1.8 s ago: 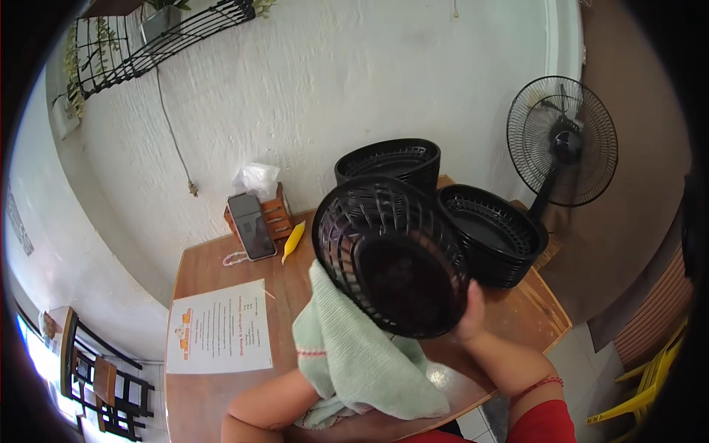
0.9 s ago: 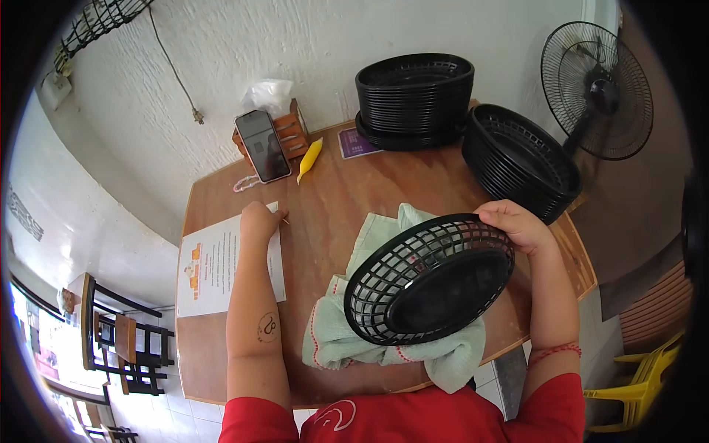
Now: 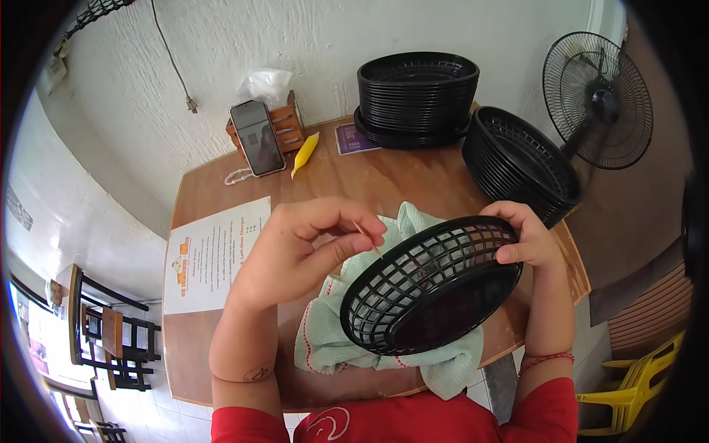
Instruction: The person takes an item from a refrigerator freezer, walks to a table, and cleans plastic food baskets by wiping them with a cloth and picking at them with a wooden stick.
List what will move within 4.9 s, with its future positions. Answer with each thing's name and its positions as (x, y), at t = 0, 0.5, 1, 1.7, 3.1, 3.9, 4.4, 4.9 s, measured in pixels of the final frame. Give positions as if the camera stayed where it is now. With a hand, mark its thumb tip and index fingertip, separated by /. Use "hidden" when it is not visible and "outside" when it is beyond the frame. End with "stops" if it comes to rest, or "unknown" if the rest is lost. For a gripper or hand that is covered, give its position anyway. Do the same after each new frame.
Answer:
black oval plastic basket: (432, 286) (438, 282) (451, 292) (452, 305) (466, 234) (475, 227) (467, 197) (462, 210)
thin wooden toothpick: (367, 237) (397, 231) hidden hidden (400, 178) (429, 183) (377, 207) (427, 191)
left hand: (359, 242)/(373, 229) (380, 238)/(393, 232) (394, 256)/(413, 257) (424, 267)/(445, 265) (374, 187)/(381, 171) (388, 209)/(398, 193) (376, 206)/(380, 180) (394, 221)/(402, 199)
right hand: (498, 260)/(480, 223) (515, 252)/(491, 211) (527, 294)/(502, 226) (516, 318)/(495, 249) (545, 236)/(510, 173) (566, 199)/(546, 168) (529, 207)/(501, 183) (520, 220)/(510, 186)

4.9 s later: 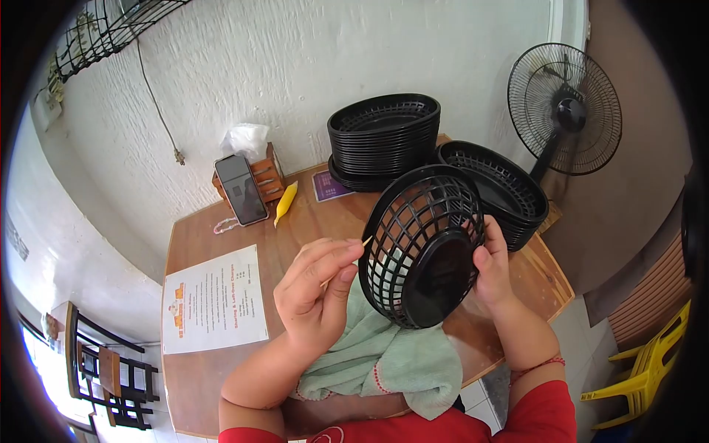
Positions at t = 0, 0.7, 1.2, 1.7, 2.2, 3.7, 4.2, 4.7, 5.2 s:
black oval plastic basket: (422, 247) (419, 255) (420, 257) (413, 282) (409, 286) (421, 247) (415, 256) (417, 250) (402, 263)
left hand: (354, 266)/(357, 247) (352, 263)/(358, 250) (350, 267)/(356, 251) (352, 280)/(363, 262) (350, 284)/(365, 268) (367, 261)/(364, 232) (349, 243)/(346, 221) (355, 287)/(360, 279) (337, 247)/(348, 241)
right hand: (475, 248)/(467, 218) (470, 269)/(464, 226) (468, 275)/(462, 230) (451, 312)/(453, 252) (443, 318)/(450, 257) (460, 230)/(451, 226) (456, 245)/(450, 237) (454, 246)/(451, 238) (434, 290)/(439, 245)

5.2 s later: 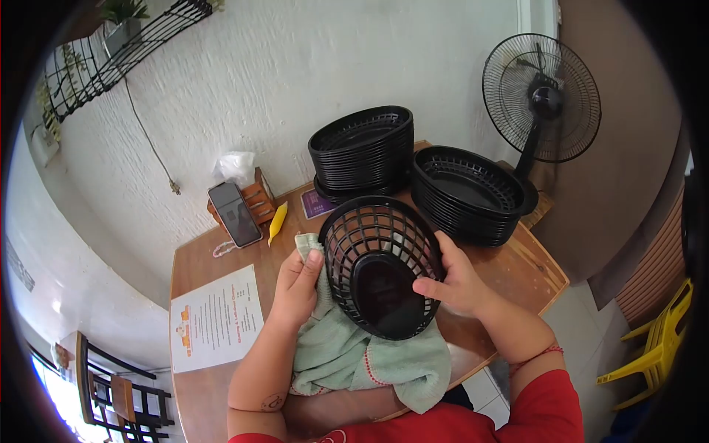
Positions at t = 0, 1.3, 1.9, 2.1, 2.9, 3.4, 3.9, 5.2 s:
black oval plastic basket: (381, 267) (399, 261) (377, 288) (376, 291) (481, 154) (471, 175) (404, 174) (404, 174)
light green cloth: (363, 350) (364, 349) (365, 357) (365, 359) (367, 333) (358, 333) (368, 336) (361, 331)
left hand: (318, 257)/(328, 251) (347, 281)/(353, 265) (370, 296)/(372, 290) (349, 271)/(349, 263) (335, 271)/(332, 263) (337, 274)/(335, 265) (337, 276)/(336, 267) (342, 274)/(333, 277)
right hand: (412, 289)/(414, 247) (476, 265)/(417, 215) (424, 304)/(382, 254) (419, 305)/(379, 255) (533, 169)/(523, 144) (504, 165)/(495, 153) (515, 285)/(508, 292) (388, 130)/(389, 132)

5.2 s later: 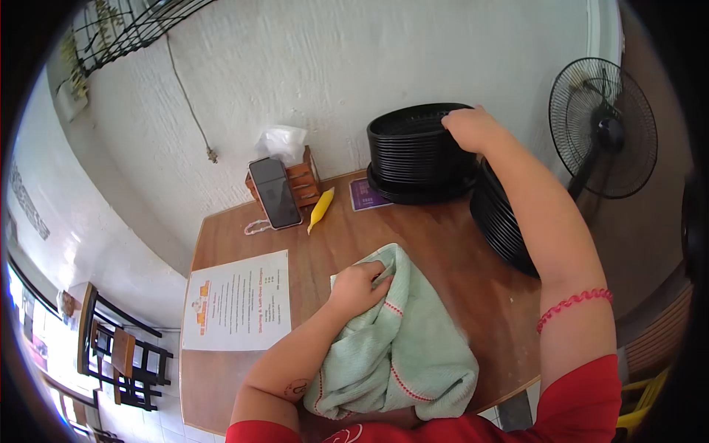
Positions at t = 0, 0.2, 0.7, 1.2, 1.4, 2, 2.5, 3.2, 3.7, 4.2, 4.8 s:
black oval plastic basket: (421, 123) (422, 122) (422, 124) (413, 125) (415, 115) (434, 288) (433, 272) (426, 298) (424, 306) (421, 309) (422, 302)
light green cloth: (393, 343) (391, 345) (387, 345) (388, 345) (387, 345) (369, 355) (384, 355) (372, 363) (383, 372) (389, 377) (381, 368)
left hand: (386, 280)/(375, 282) (385, 281)/(375, 283) (385, 281)/(376, 281) (386, 281)/(376, 281) (385, 280)/(376, 280) (348, 246)/(355, 254) (359, 251)/(364, 259) (392, 283)/(394, 271) (409, 300)/(410, 294) (421, 309)/(420, 303) (346, 264)/(346, 266)
right hand: (460, 133)/(459, 135) (455, 133)/(454, 135) (457, 137)/(457, 137) (456, 128)/(456, 129) (454, 88)/(444, 77) (473, 269)/(462, 268) (483, 283)/(467, 251) (458, 291)/(446, 275) (455, 292)/(445, 283) (453, 295)/(443, 291) (461, 291)/(450, 277)

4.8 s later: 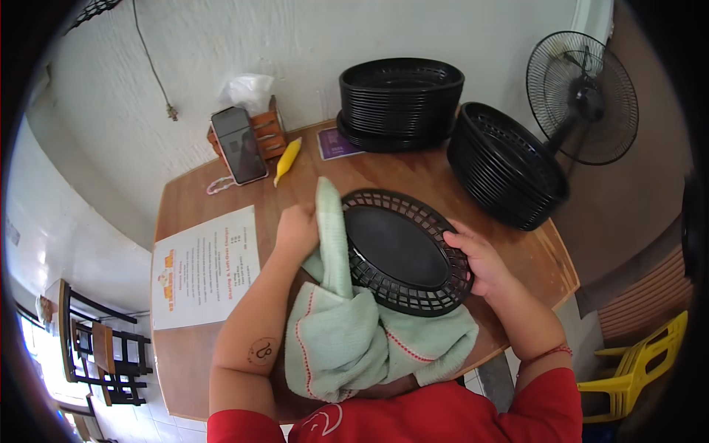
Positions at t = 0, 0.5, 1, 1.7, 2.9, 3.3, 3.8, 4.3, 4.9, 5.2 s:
black oval plastic basket: (403, 251) (405, 236) (400, 256) (403, 259) (393, 253) (394, 256) (394, 258) (396, 260) (424, 215) (448, 192)
light green cloth: (366, 327) (393, 351) (393, 351) (393, 351) (393, 351) (393, 351) (393, 351) (393, 351) (393, 351) (382, 305)
thin wooden toothpick: hidden hidden (406, 231) (402, 235) (442, 303) (397, 307) hidden hidden hidden (306, 192)
left hand: (318, 215)/(317, 217) (292, 176)/(295, 165) (398, 234)/(407, 224) (387, 247)/(386, 246) (422, 307)/(427, 304) (370, 310)/(379, 306) (384, 321)/(387, 318) (404, 327)/(407, 324) (307, 212)/(284, 215) (347, 218)/(329, 223)
right hand: (447, 237)/(433, 223) (454, 231)/(441, 209) (442, 237)/(427, 225) (441, 242)/(427, 232) (442, 260)/(434, 222) (447, 271)/(433, 225) (442, 280)/(435, 232) (443, 286)/(436, 235) (477, 212)/(464, 193) (490, 210)/(478, 196)

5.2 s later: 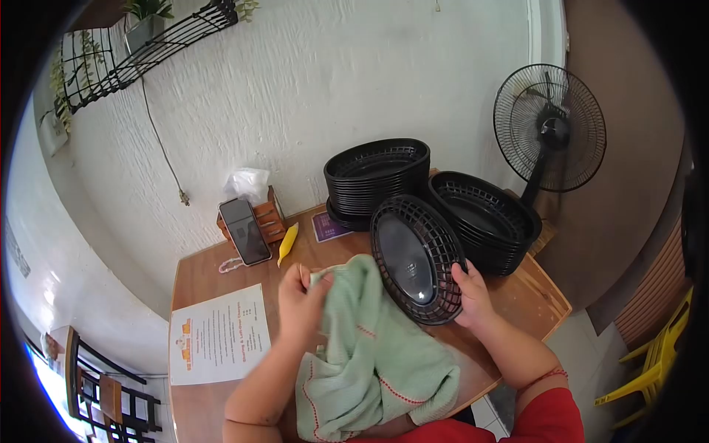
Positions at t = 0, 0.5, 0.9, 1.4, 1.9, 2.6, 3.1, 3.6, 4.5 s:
black oval plastic basket: (418, 259) (384, 293) (374, 306) (380, 309) (400, 270) (398, 271) (404, 264) (422, 247) (410, 265)
light green cloth: (366, 354) (377, 385) (378, 393) (363, 385) (363, 373) (370, 377) (377, 373) (401, 371) (401, 371)
thin wooden toothpick: (301, 272) (346, 315) (388, 351) (310, 269) hidden hidden hidden (403, 326) (416, 338)
left hand: (335, 291)/(321, 296) (373, 306)/(368, 307) (376, 318)/(381, 303) (324, 270)/(320, 268) (326, 274)/(335, 278) (353, 296)/(349, 298) (360, 301)/(349, 300) (394, 330)/(391, 326) (410, 346)/(412, 343)
right hand: (455, 267)/(444, 258) (415, 330)/(408, 303) (408, 354)/(397, 320) (416, 343)/(402, 307) (460, 273)/(426, 272) (459, 277)/(434, 268) (455, 275)/(438, 261) (476, 271)/(462, 260) (464, 282)/(446, 272)

